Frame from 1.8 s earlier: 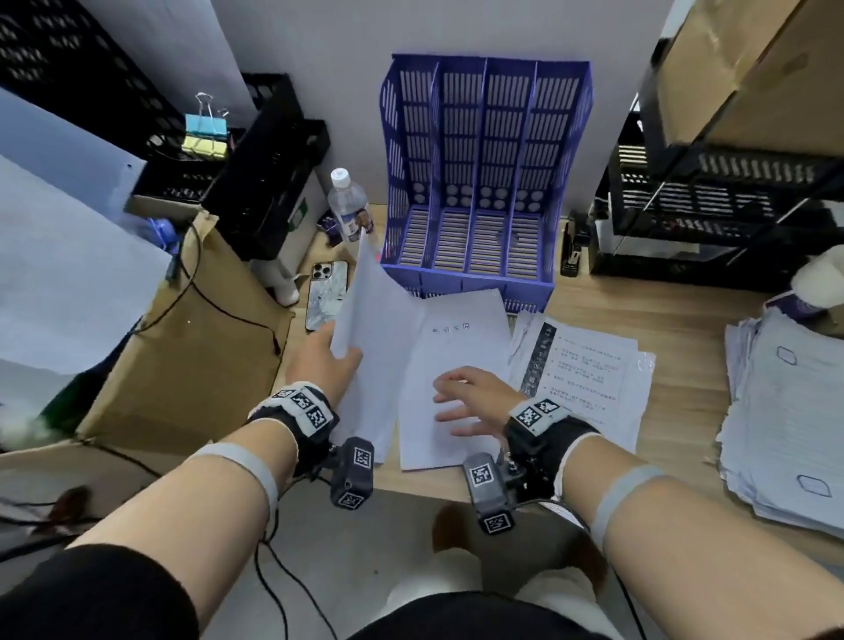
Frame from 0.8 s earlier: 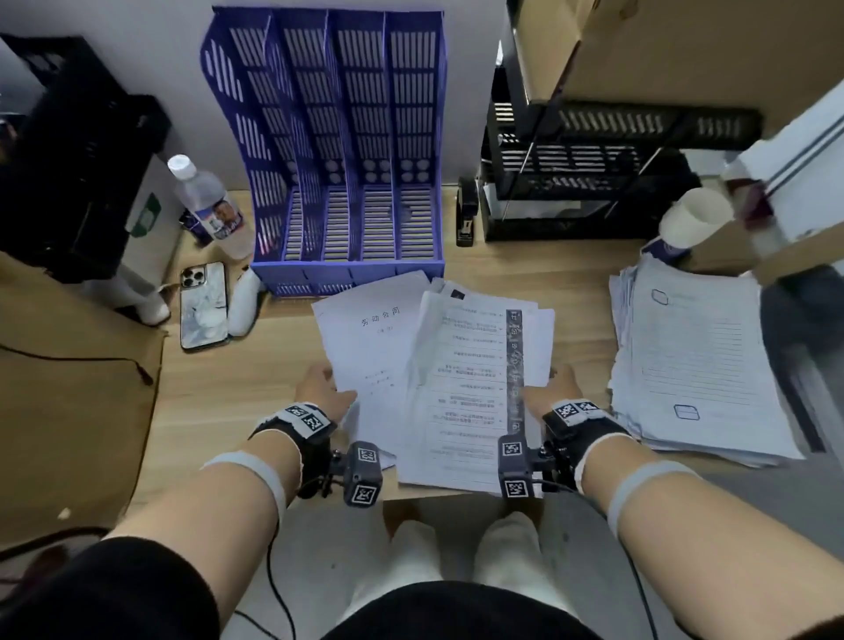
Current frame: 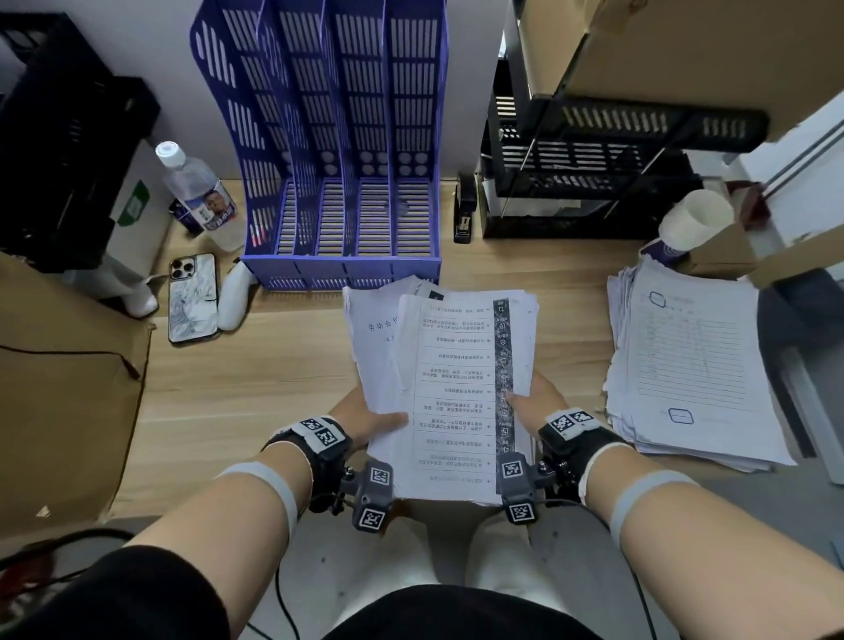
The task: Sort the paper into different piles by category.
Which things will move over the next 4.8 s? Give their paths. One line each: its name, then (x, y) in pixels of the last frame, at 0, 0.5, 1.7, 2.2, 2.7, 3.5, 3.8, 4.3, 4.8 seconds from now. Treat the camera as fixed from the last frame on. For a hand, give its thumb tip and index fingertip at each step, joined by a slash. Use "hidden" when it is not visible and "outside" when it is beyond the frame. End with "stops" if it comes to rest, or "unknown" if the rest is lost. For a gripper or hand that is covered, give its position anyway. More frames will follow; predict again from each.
printed sheet with black stripe: (459, 396) (449, 402) (482, 308) (556, 306) (724, 357) (661, 371) (580, 310) (448, 324) (444, 335)
thick stack of papers: (691, 367) (691, 367) (691, 367) (691, 367) (673, 370) (637, 376) (569, 294) (445, 301) (450, 321)
left hand: (416, 423)/(408, 390) (385, 419)/(391, 404) (449, 296)/(439, 266) (536, 288)/(512, 294) (664, 349)/(629, 318) (601, 381)/(587, 354) (516, 335)/(508, 303) (418, 334)/(369, 274) (379, 308)/(374, 278)
right hand: (513, 392)/(510, 373) (492, 386)/(512, 379) (543, 299)/(540, 270) (604, 344)/(599, 336) (762, 380)/(768, 364) (678, 384)/(684, 375) (598, 298)/(596, 293) (483, 322)/(489, 293) (471, 333)/(486, 316)

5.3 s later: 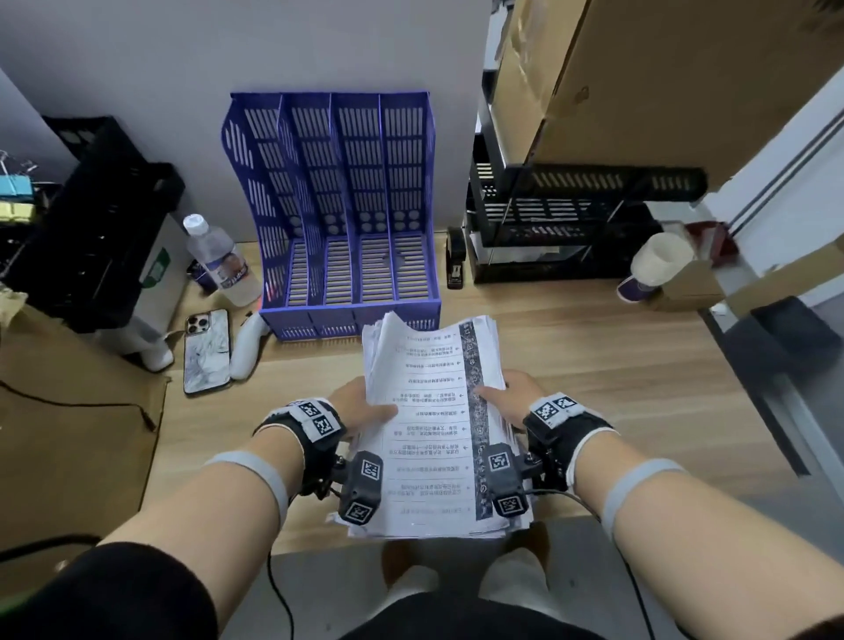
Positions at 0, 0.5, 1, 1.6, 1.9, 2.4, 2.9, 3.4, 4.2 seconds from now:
printed sheet with black stripe: (435, 422) (432, 424) (439, 425) (446, 428) (467, 423) (503, 373) (514, 367) (499, 310) (377, 368)
thick stack of papers: (433, 425) (428, 424) (447, 452) stops
left hand: (402, 413)/(391, 400) (383, 424)/(381, 412) (382, 422)/(375, 405) (386, 431)/(383, 413) (398, 418)/(395, 402) (515, 333)/(532, 299) (519, 333)/(538, 302) (474, 276)/(482, 277) (315, 362)/(316, 351)
right hand: (476, 387)/(479, 384) (475, 442)/(488, 443) (489, 443)/(506, 440) (511, 465)/(520, 462) (551, 441)/(539, 439) (568, 334)/(559, 333) (565, 316)/(557, 317) (582, 305)/(587, 308) (418, 370)/(416, 345)

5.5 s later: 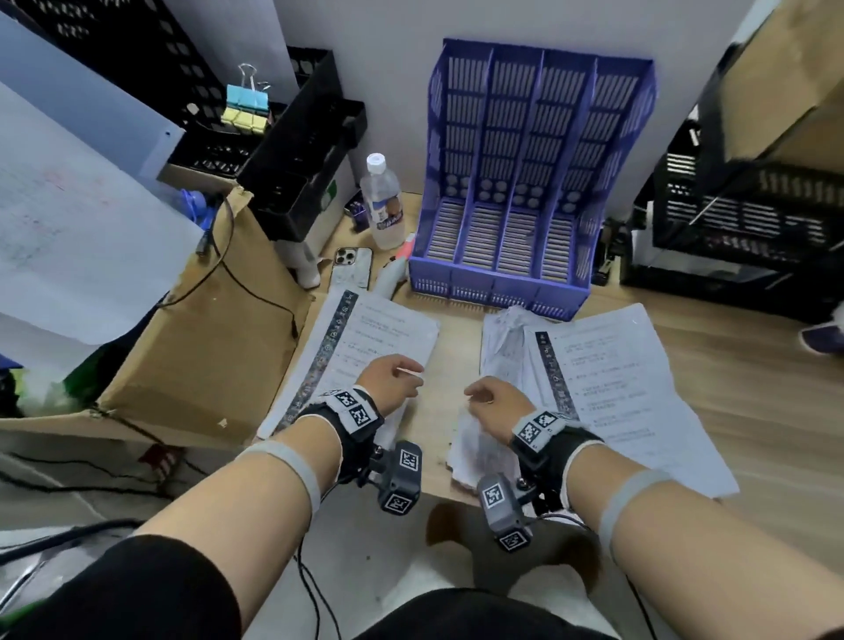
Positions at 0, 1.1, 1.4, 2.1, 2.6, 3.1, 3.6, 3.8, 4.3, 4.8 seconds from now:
printed sheet with black stripe: (617, 396) (592, 428) (579, 408) (368, 367) (361, 363) stops
densely printed newspaper-style sheet: hidden hidden hidden (566, 383) (570, 410) (653, 422) (828, 463) (826, 464) outside outside
contract with title cover page: hidden hidden hidden hidden hidden hidden (560, 403) (563, 408) (569, 415) (584, 416)
left hand: (418, 384)/(422, 375) (565, 400)/(531, 390) (535, 387)/(540, 382) (364, 351)/(354, 324) (494, 385)/(501, 381) (520, 383)/(516, 374) (624, 418)/(616, 398) (584, 401)/(565, 379) (504, 408)/(495, 392) (509, 402)/(502, 388)
right hand: (476, 407)/(465, 396) (681, 456)/(664, 468) (658, 417)/(643, 393) (429, 409)/(419, 394) (625, 436)/(617, 423) (686, 441)/(689, 433) outside/(825, 456) (790, 463)/(766, 448) (630, 445)/(640, 449) (672, 441)/(670, 436)

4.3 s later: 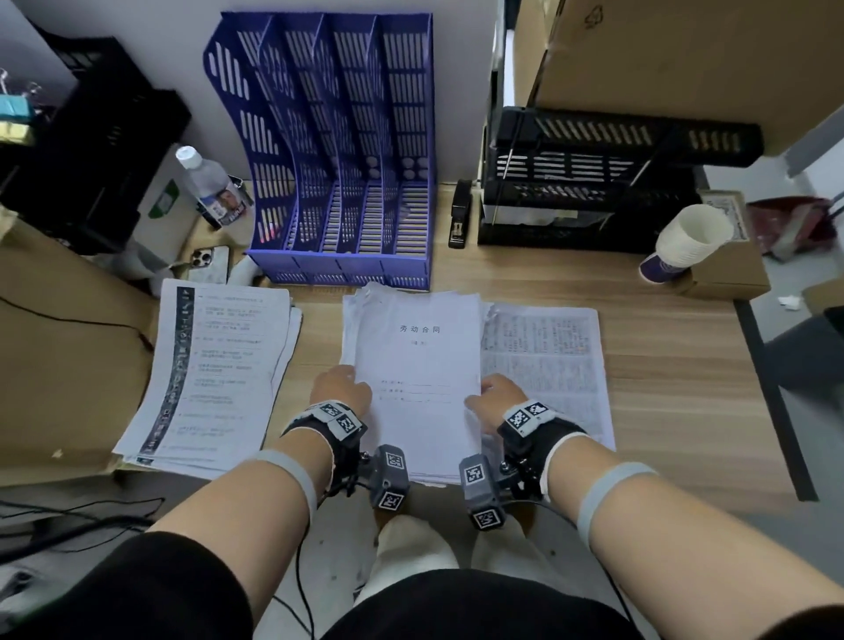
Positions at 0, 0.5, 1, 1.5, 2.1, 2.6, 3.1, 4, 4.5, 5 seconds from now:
contract with title cover page: (417, 383) (432, 381) (457, 369) (479, 351) (663, 371) (687, 396) stops
table form with blue stamps: hidden hidden hidden (434, 354) (434, 354) (434, 354) (434, 354) (417, 382) (419, 386) (412, 404)
thick stack of papers: (409, 388) (409, 388) (409, 388) (409, 388) (409, 388) (409, 388) (409, 388) (406, 386) (408, 386) (290, 330)
left hand: (354, 387)/(352, 373) (357, 380)/(354, 368) (411, 343)/(380, 349) (435, 339)/(440, 337) (707, 337)/(686, 343) (666, 379)/(664, 365) (519, 335)/(524, 328) (350, 376)/(332, 356) (364, 375)/(361, 366) (249, 355)/(250, 337)
right hand: (471, 401)/(477, 403) (508, 390)/(503, 386) (541, 377)/(534, 369) (518, 375)/(554, 356) (723, 401)/(727, 385) (784, 422)/(762, 396) (619, 369)/(600, 360) (499, 385)/(497, 382) (493, 391)/(492, 383) (484, 388)/(482, 380)

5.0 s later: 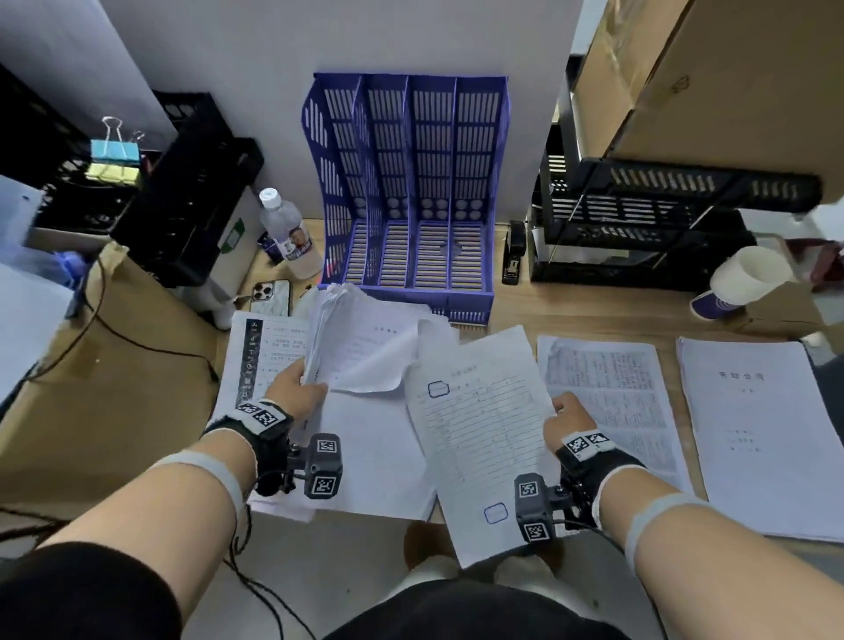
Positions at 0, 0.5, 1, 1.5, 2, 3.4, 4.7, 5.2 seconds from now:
table form with blue stamps: (485, 438) (426, 417) (469, 412) (467, 416) (490, 383) stops
titled sheet of paragraph text: (369, 340) (359, 359) (349, 380) (346, 366) (382, 413) (456, 415) (769, 432) (769, 432)
half-filled text sheet: hidden hidden hidden hidden hidden (352, 381) (352, 381) (379, 409)
thick stack of papers: (363, 363) (400, 417) (339, 382) (337, 372) (374, 417) (365, 406) stops
left hand: (326, 388)/(324, 369) (351, 400)/(357, 394) (294, 366)/(299, 359) (281, 363)/(286, 350) (313, 415)/(305, 394) (405, 396)/(406, 390) (599, 399)/(598, 388) (323, 431)/(311, 411)
right hand: (557, 422)/(552, 414) (494, 416)/(493, 405) (523, 412)/(528, 395) (485, 383)/(500, 373) (430, 434)/(433, 419) (526, 422)/(530, 410) (715, 414)/(697, 403) (442, 448)/(445, 439)

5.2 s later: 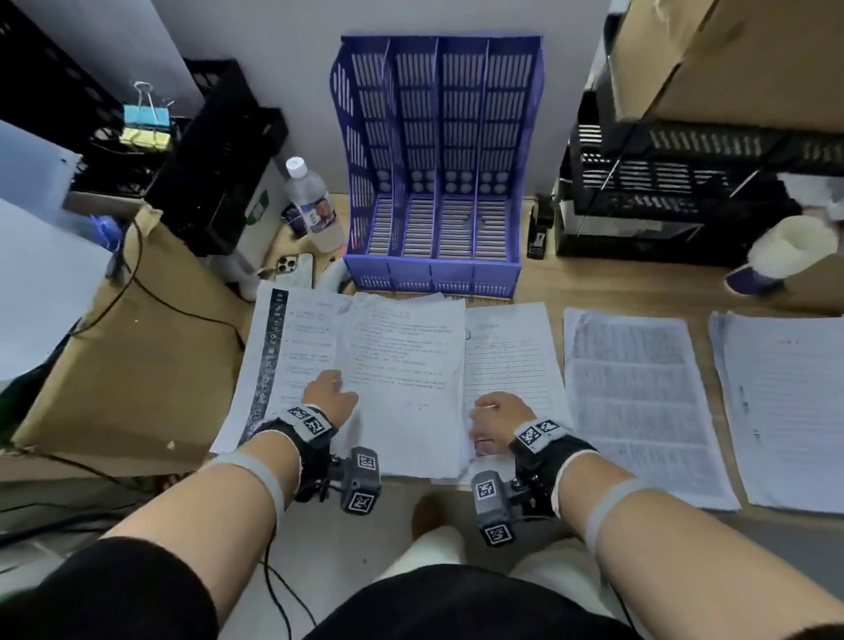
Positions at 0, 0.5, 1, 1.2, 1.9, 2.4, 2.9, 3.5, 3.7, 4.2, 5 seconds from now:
half-filled text sheet: (402, 383) (417, 393) (453, 400) (461, 393) (633, 381) (782, 417) (799, 413) stops
worksheet with small pictures: hidden hidden (372, 351) (372, 351) (372, 351) (372, 351) (372, 351) (404, 390) (403, 390) (429, 387) (484, 396)
left hand: (350, 398)/(337, 380) (341, 401)/(347, 391) (378, 389)/(360, 363) (408, 387)/(385, 371) (607, 357)/(613, 362) (796, 408)/(791, 401) (588, 362)/(593, 361) (338, 397)/(338, 383) (336, 393)/(334, 375) (338, 392)/(344, 376) (424, 394)/(413, 377)
right hand: (468, 417)/(471, 409) (449, 421)/(465, 421) (503, 422)/(499, 397) (520, 416)/(507, 388) (720, 421)/(713, 400) outside (682, 371)/(668, 361) (461, 406)/(457, 397) (454, 404)/(457, 399) (494, 399)/(494, 392) (546, 410)/(543, 388)

